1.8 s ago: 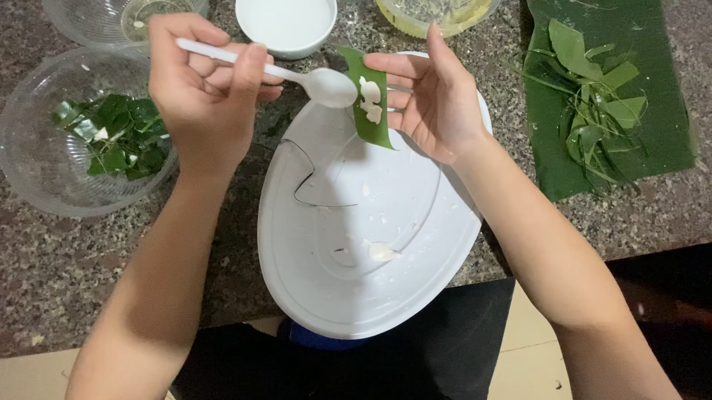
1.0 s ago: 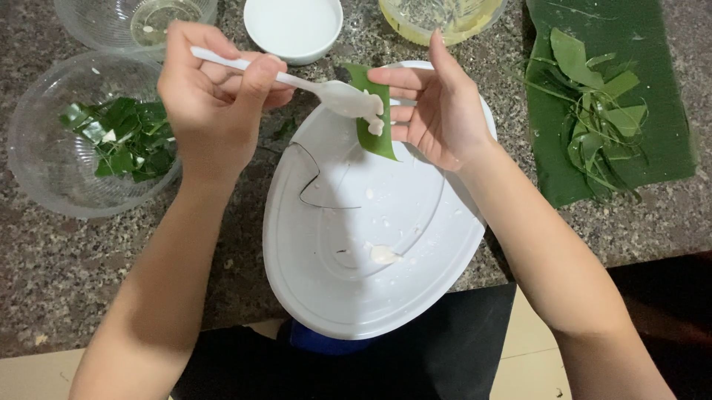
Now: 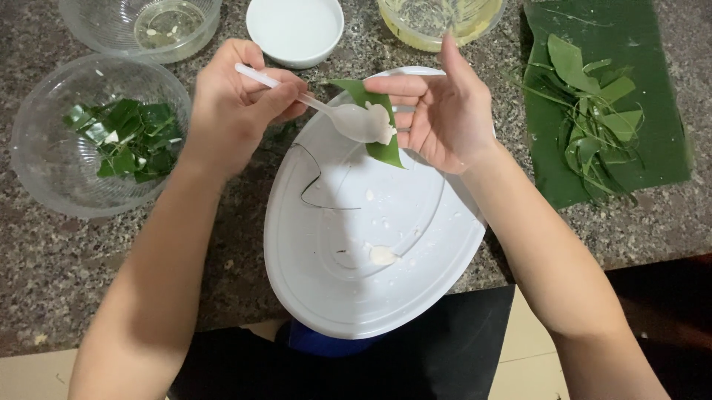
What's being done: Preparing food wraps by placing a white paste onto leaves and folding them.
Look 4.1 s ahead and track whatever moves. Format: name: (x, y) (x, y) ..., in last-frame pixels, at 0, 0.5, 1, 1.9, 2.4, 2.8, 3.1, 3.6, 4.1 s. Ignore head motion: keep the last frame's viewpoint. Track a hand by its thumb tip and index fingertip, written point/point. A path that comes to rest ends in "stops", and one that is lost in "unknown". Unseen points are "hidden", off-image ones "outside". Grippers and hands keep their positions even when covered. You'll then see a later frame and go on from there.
white plastic spoon: (314, 102) (298, 84) (320, 106) (298, 84) (314, 109) (302, 105) (296, 89) (315, 105) (324, 124)
banana leaf strip with white paste: (379, 121) (376, 114) (369, 110) (373, 115) (375, 116) (379, 118) (379, 117) (373, 109) (381, 102)
left hand: (292, 88)/(263, 69) (273, 74)/(247, 50) (315, 92)/(292, 72) (283, 76)/(234, 38) (293, 98)/(267, 54) (280, 92)/(252, 46) (266, 80)/(241, 33) (301, 83)/(266, 56) (323, 108)/(300, 84)
right hand: (456, 41)/(369, 86) (450, 39)/(369, 79) (443, 45)/(370, 85) (447, 40)/(370, 84) (454, 41)/(368, 85) (458, 41)/(372, 85) (458, 41)/(372, 83) (457, 41)/(374, 79) (471, 34)/(377, 68)

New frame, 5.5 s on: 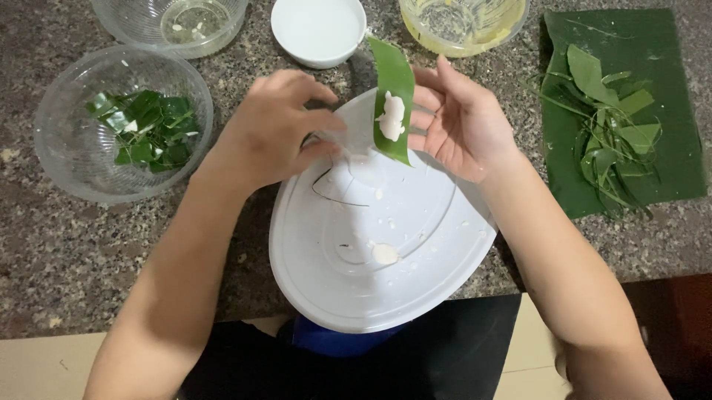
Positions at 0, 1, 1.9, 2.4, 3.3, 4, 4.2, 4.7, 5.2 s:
white plastic spoon: (332, 138) (341, 133) (279, 127) (338, 134) (332, 133) (357, 150) (345, 128) (367, 156) (320, 74)
banana leaf strip with white paste: (393, 102) (407, 154) (388, 119) (426, 84) (430, 72) (427, 74) (428, 75) (426, 80) (425, 81)
left hand: (334, 149)/(336, 132) (326, 135)/(334, 125) (382, 138)/(387, 133) (319, 138)/(326, 122) (334, 139)/(330, 120) (359, 130)/(356, 126) (343, 109)/(334, 105) (366, 129)/(363, 128) (285, 50)/(282, 41)
right hand: (446, 62)/(394, 72) (403, 134)/(392, 103) (408, 103)/(394, 111) (454, 64)/(431, 75) (458, 55)/(432, 63) stops

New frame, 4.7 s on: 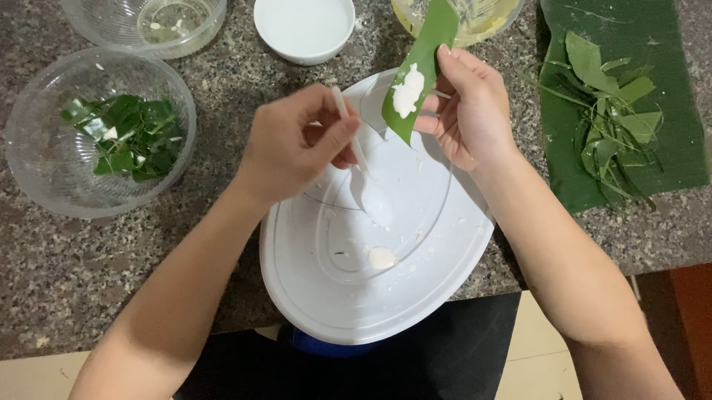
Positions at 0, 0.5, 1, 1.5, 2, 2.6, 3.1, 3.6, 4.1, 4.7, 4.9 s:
white plastic spoon: (358, 153) (304, 69) outside outside outside outside outside outside outside outside outside
banana leaf strip with white paste: (419, 71) (418, 72) (418, 63) (417, 63) (391, 104) (529, 24) (496, 39) (501, 31) stops
left hand: (357, 125)/(355, 124) (266, 45)/(264, 36) (210, 6)/outside (200, 1)/outside outside outside outside outside outside outside outside
right hand: (448, 50)/(425, 61) (450, 46)/(425, 58) (450, 41)/(424, 51) (444, 44)/(424, 52) (414, 81)/(399, 90) (563, 17)/(538, 19) (522, 28)/(500, 32) (532, 25)/(510, 22) (536, 20)/(516, 21) (534, 18)/(513, 24) (531, 19)/(508, 23)

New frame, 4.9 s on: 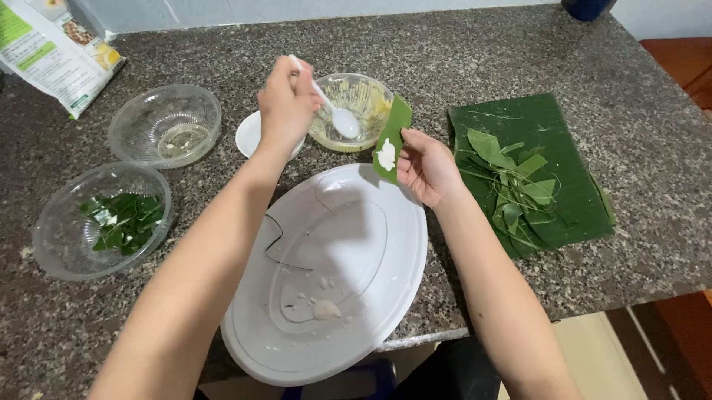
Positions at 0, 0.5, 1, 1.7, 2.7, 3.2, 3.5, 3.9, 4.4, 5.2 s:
white plastic spoon: (324, 98) (324, 110) (317, 94) (303, 171) (285, 215) stops
banana leaf strip with white paste: (392, 140) (392, 138) (395, 136) (359, 172) (361, 176) (332, 180) (329, 176) (334, 174) (328, 174) (321, 178)
left hand: (307, 72)/(312, 70) (314, 85)/(317, 86) (293, 69)/(300, 63) (265, 167)/(267, 161) (312, 204)/(309, 196) (323, 204)/(317, 205) (311, 195)/(305, 202) (318, 211)/(313, 208) (315, 205)/(306, 204) (314, 202)/(309, 199)
right hand: (408, 132)/(395, 135) (409, 132)/(398, 134) (413, 129)/(399, 130) (374, 155)/(367, 162) (374, 164)/(360, 166) (351, 178)/(341, 181) (338, 194)/(333, 178) (342, 206)/(339, 178) (329, 207)/(324, 176) (330, 196)/(317, 180)

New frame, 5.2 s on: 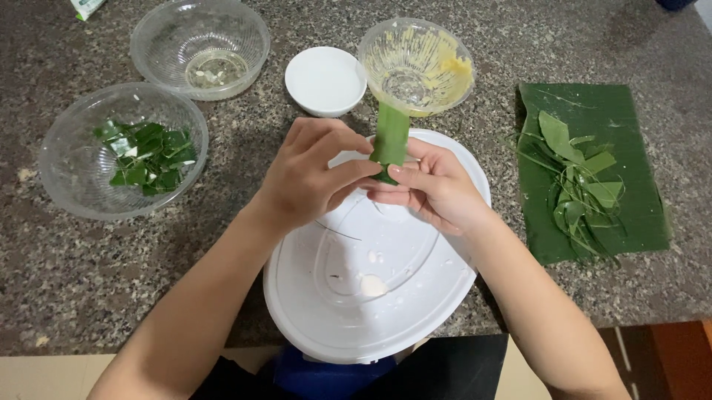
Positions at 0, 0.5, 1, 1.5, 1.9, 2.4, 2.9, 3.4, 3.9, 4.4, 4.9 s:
banana leaf strip with white paste: (389, 144) (377, 148) (386, 174) (380, 166) (381, 173) (388, 174) (387, 170) (392, 174) (391, 166) (389, 182) (404, 167)
thin dark leaf-fiber string: (338, 232) (338, 232) (338, 232) (338, 232) (338, 232) (338, 232) (338, 232) (338, 232) (346, 239) (372, 173) (390, 180)
left hand: (383, 174)/(374, 169) (372, 160)/(363, 155) (380, 183)/(384, 166) (374, 164)/(376, 158) (378, 181)/(383, 165) (375, 173)/(380, 170) (378, 180)/(388, 159) (376, 182)/(382, 170) (342, 236)/(330, 238) (380, 183)/(363, 169) (391, 197)/(367, 182)
right hand: (393, 167)/(376, 144) (388, 168)/(381, 147) (396, 166)/(388, 156) (386, 180)/(390, 157) (393, 174)/(399, 161) (385, 185)/(392, 157) (388, 179)/(396, 163) (385, 185)/(392, 166) (389, 174)/(397, 161) (380, 174)/(387, 159) (399, 163)/(405, 158)

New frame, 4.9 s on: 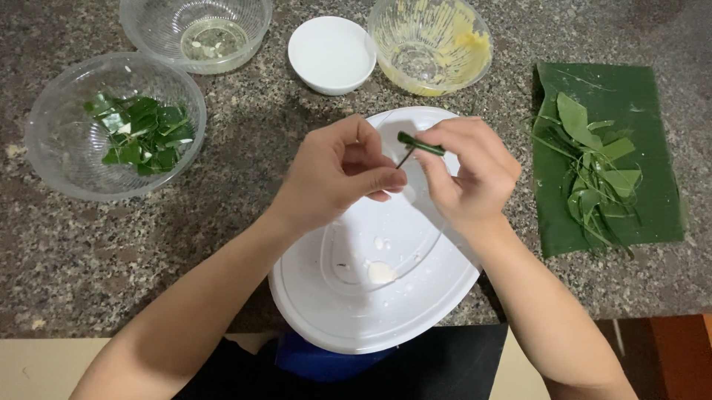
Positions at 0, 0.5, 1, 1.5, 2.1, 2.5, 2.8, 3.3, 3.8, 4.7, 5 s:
banana leaf strip with white paste: (421, 144) (415, 164) (402, 144) (421, 166) (405, 151) (406, 133) (403, 132) (395, 130) (389, 149) (411, 138) (406, 144)
thin dark leaf-fiber string: (405, 158) (397, 162) (409, 169) (422, 177) (372, 166) (369, 150) (383, 155) (397, 168) (385, 165) (396, 159) (394, 177)
left hand: (405, 177)/(379, 160) (387, 159)/(390, 147) (391, 163)/(398, 154) (400, 176)/(406, 165) (389, 170)/(400, 150) (391, 154)/(385, 119) (397, 155)/(394, 130) (391, 146)/(392, 135) (387, 147)/(391, 142) (372, 159)/(392, 158) (395, 164)/(396, 174)
right hand: (415, 140)/(422, 134) (405, 172)/(413, 165) (390, 155)/(398, 147) (411, 173)/(422, 162) (395, 165)/(401, 147) (403, 149)/(404, 134) (404, 146)/(405, 136) (395, 140)/(401, 140) (384, 157)/(390, 149) (423, 138)/(422, 138) (419, 144)/(417, 143)

